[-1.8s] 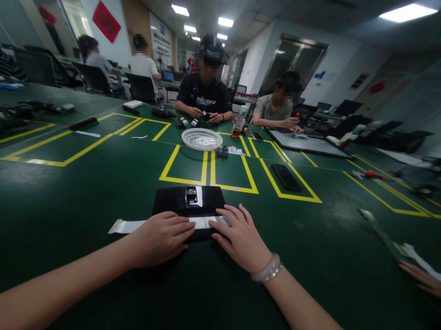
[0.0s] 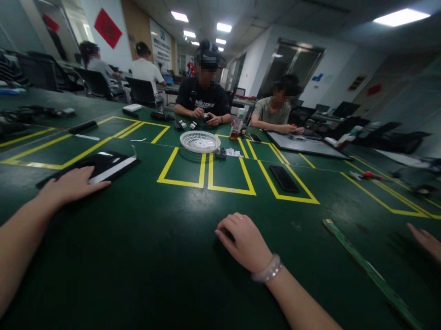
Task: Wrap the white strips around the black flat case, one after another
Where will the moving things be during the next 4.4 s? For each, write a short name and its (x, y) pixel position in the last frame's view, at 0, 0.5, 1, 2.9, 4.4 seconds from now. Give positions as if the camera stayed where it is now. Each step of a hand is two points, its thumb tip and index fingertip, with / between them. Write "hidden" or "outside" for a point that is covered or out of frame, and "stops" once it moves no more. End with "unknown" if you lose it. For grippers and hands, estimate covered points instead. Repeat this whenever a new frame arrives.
black flat case: (90, 171) (70, 170) (30, 169) (79, 179) (190, 213)
white flat ribbon strip: (96, 180) hidden hidden (247, 176) (180, 226)
right hand: (219, 231)/(219, 233) (218, 234)/(219, 236) (217, 235)/(217, 236) (257, 197)/(252, 194) (214, 230)/(205, 214)

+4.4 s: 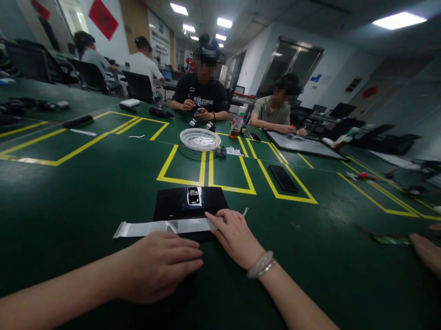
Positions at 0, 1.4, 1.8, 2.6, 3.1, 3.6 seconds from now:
black flat case: (191, 213) (193, 214) (170, 190) (101, 182) (32, 174) (32, 174)
white flat ribbon strip: (181, 225) (187, 222) (161, 198) (111, 185) (78, 176) (184, 229)
left hand: (180, 275)/(204, 262) (184, 245)/(196, 210) (167, 211)/(168, 186) unknown
right hand: (215, 229)/(206, 214) (220, 230)/(215, 208) (221, 231)/(213, 218) (220, 235)/(220, 237) (220, 234)/(216, 231) (216, 241)/(208, 218)

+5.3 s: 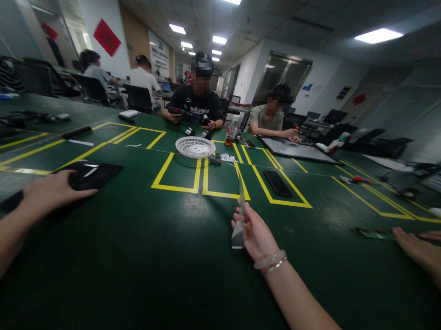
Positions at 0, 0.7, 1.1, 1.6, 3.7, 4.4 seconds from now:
black flat case: hidden (186, 237) (182, 234) (184, 236) hidden (30, 181)
white flat ribbon strip: (242, 197) (178, 221) (168, 245) (168, 246) hidden (118, 181)
right hand: (243, 202)/(240, 202) (212, 236)/(208, 218) (204, 259)/(203, 253) (201, 257)/(200, 251) (207, 249)/(209, 252) (207, 248)/(201, 233)

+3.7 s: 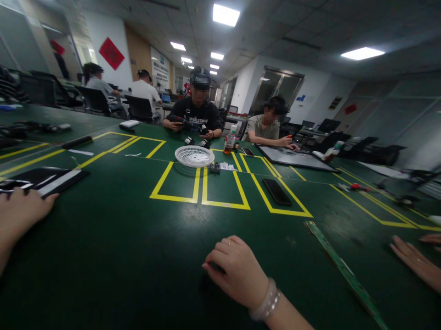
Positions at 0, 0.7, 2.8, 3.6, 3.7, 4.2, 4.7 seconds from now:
black flat case: hidden (29, 193) hidden (185, 251) (184, 248) stops
white flat ribbon strip: hidden (117, 192) (235, 211) (178, 233) (170, 259) (167, 261) (166, 262)
right hand: (207, 264)/(209, 267) (207, 262)/(200, 246) (238, 217)/(235, 216) (210, 255)/(205, 231) (205, 272)/(199, 251) (201, 273)/(199, 272) (204, 263)/(201, 260)

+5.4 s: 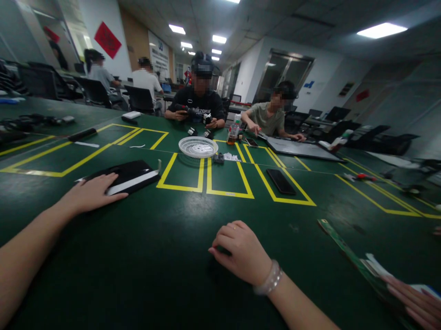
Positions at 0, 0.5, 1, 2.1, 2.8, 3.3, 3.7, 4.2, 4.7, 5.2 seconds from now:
black flat case: (118, 181) (48, 177) (45, 179) (53, 176) hidden hidden hidden (181, 210) (189, 219) (190, 224)
white flat ribbon strip: (117, 189) (57, 183) (102, 175) (225, 194) (244, 201) (245, 200) (246, 200) (263, 195) (190, 214) (182, 232)
left hand: (126, 189)/(117, 175) (78, 181)/(57, 194) (104, 180)/(107, 178) (89, 178)/(70, 175) unknown
right hand: (213, 248)/(215, 249) (222, 244)/(209, 242) (223, 243)/(209, 242) (238, 207)/(224, 209) (247, 205)/(235, 201) (247, 205)/(236, 201) (248, 205)/(237, 200) (258, 200)/(255, 196) (221, 229)/(214, 214) (217, 236)/(209, 231)

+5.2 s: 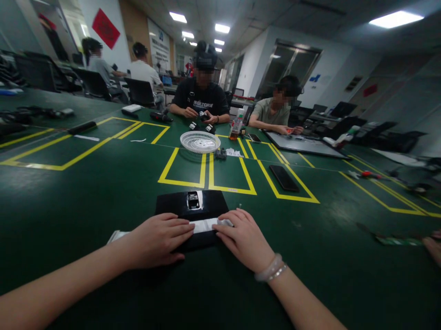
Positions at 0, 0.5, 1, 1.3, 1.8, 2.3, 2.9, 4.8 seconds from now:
black flat case: (192, 219) (192, 219) (193, 221) (189, 218) (145, 183) (69, 169) (64, 169) (70, 171)
white flat ribbon strip: (185, 228) (185, 227) (184, 228) (180, 225) (135, 190) (73, 176) hidden (268, 198)
left hand: (184, 255)/(198, 235) (183, 253)/(197, 234) (183, 255)/(197, 213) (177, 250)/(190, 209) (141, 197)/(141, 176) (96, 177)/(73, 172) unknown
right hand: (220, 233)/(212, 227) (218, 237)/(209, 229) (223, 230)/(216, 224) (222, 231)/(216, 225) (221, 235)/(214, 228) (217, 245)/(212, 228) (227, 228)/(222, 214) (272, 198)/(262, 194)

